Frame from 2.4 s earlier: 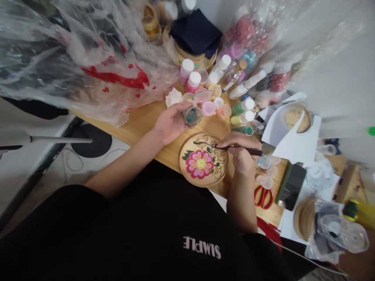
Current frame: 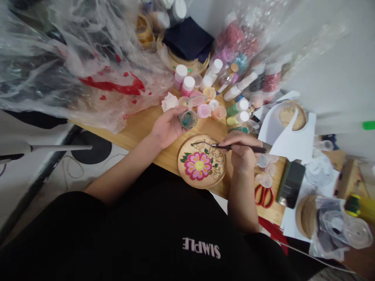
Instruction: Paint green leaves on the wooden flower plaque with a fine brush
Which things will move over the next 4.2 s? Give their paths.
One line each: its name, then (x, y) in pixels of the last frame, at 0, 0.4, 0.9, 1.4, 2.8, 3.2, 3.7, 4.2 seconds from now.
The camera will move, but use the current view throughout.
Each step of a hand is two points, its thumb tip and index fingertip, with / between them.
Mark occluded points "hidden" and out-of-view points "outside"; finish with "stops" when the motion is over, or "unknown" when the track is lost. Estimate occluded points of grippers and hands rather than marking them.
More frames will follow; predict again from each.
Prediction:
small clear cup of green paint: (187, 119) (188, 120) (191, 125) (191, 126) (197, 128) (198, 128) (199, 129) (195, 130)
dark-handled fine painting tool: (236, 147) (245, 142) (246, 140) (242, 139) (242, 138) (241, 138) (234, 140) (228, 139)
left hand: (186, 107)/(184, 109) (187, 109)/(184, 110) (189, 112)/(187, 113) (191, 113)/(190, 113) (198, 118)/(196, 117) (199, 119)/(196, 118) (201, 121)/(195, 119) (198, 123)/(191, 119)
right hand: (232, 146)/(222, 147) (246, 137)/(237, 139) (246, 137)/(238, 137) (241, 136)/(233, 134) (240, 136)/(234, 134) (239, 136)/(234, 133) (229, 139)/(226, 136) (224, 141)/(222, 138)

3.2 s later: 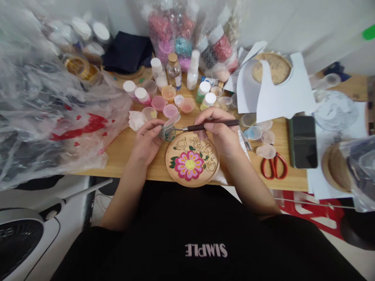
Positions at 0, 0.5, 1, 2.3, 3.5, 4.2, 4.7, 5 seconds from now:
small clear cup of green paint: (168, 133) (169, 133) (168, 134) (158, 130) (172, 129) (179, 125) (185, 124) (183, 125)
dark-handled fine painting tool: (206, 126) (200, 131) (197, 131) (193, 119) (203, 119) (205, 118) (213, 109) (216, 112)
left hand: (164, 123)/(160, 124) (165, 125)/(161, 125) (165, 128)/(161, 126) (153, 124)/(152, 121) (169, 127)/(165, 124) (179, 119)/(176, 116) (182, 118)/(181, 115) (180, 118)/(181, 115)
right hand: (203, 125)/(197, 124) (194, 132)/(190, 131) (193, 135)/(189, 133) (191, 127)/(183, 120) (199, 118)/(193, 122) (196, 118)/(200, 132) (201, 104)/(201, 113) (210, 105)/(205, 116)

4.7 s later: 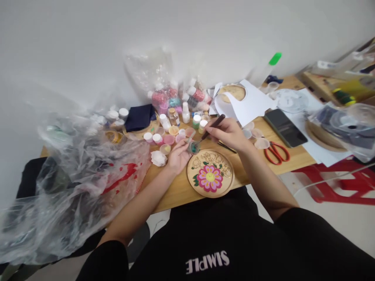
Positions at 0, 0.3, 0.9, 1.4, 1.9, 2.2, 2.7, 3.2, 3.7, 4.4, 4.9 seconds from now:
small clear cup of green paint: (194, 147) (193, 147) (190, 149) (189, 149) (188, 149) stops
left hand: (191, 143)/(189, 141) (188, 144)/(189, 141) (186, 142)/(188, 141) stops

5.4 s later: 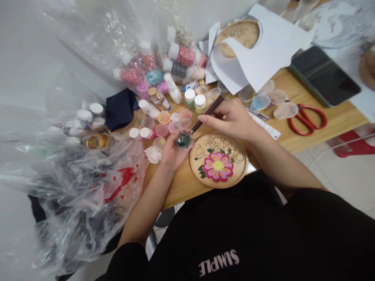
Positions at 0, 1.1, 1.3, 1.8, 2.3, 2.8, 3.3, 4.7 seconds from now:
small clear cup of green paint: (183, 140) (186, 139) (187, 138) (189, 137) stops
dark-handled fine painting tool: (205, 116) (210, 115) (210, 114) (214, 113) (217, 113) (214, 113) stops
left hand: (180, 128)/(185, 132) (181, 128)/(188, 130) (179, 132)/(188, 128) (184, 135)/(189, 127) (189, 133)/(186, 129) (189, 131)/(186, 131) (189, 129)/(186, 131) (187, 133)/(187, 133)
right hand: (196, 119)/(221, 125) (201, 119)/(201, 120) (201, 118)/(201, 120) (207, 117)/(205, 119) (210, 116)/(206, 119) (209, 114)/(209, 120) stops

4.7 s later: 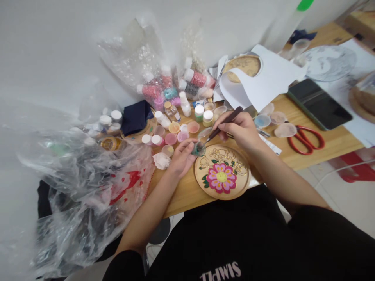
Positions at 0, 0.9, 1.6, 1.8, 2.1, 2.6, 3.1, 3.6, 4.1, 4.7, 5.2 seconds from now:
small clear cup of green paint: (199, 148) (197, 147) (187, 150) stops
dark-handled fine painting tool: (221, 127) (227, 121) (223, 128) (222, 129) (220, 130) (219, 132) stops
left hand: (196, 142)/(195, 142) (195, 138)/(192, 139) (186, 137)/(189, 144) (187, 137)/(190, 144) stops
right hand: (218, 127)/(215, 130) (227, 118)/(226, 120) (222, 124)/(221, 127) (220, 125)/(219, 128) (217, 128)/(218, 131) (217, 131)/(213, 135) (217, 132)/(213, 136) (215, 137)/(212, 139) (216, 135)/(213, 139) (214, 138)/(213, 140) (213, 138)/(212, 141)

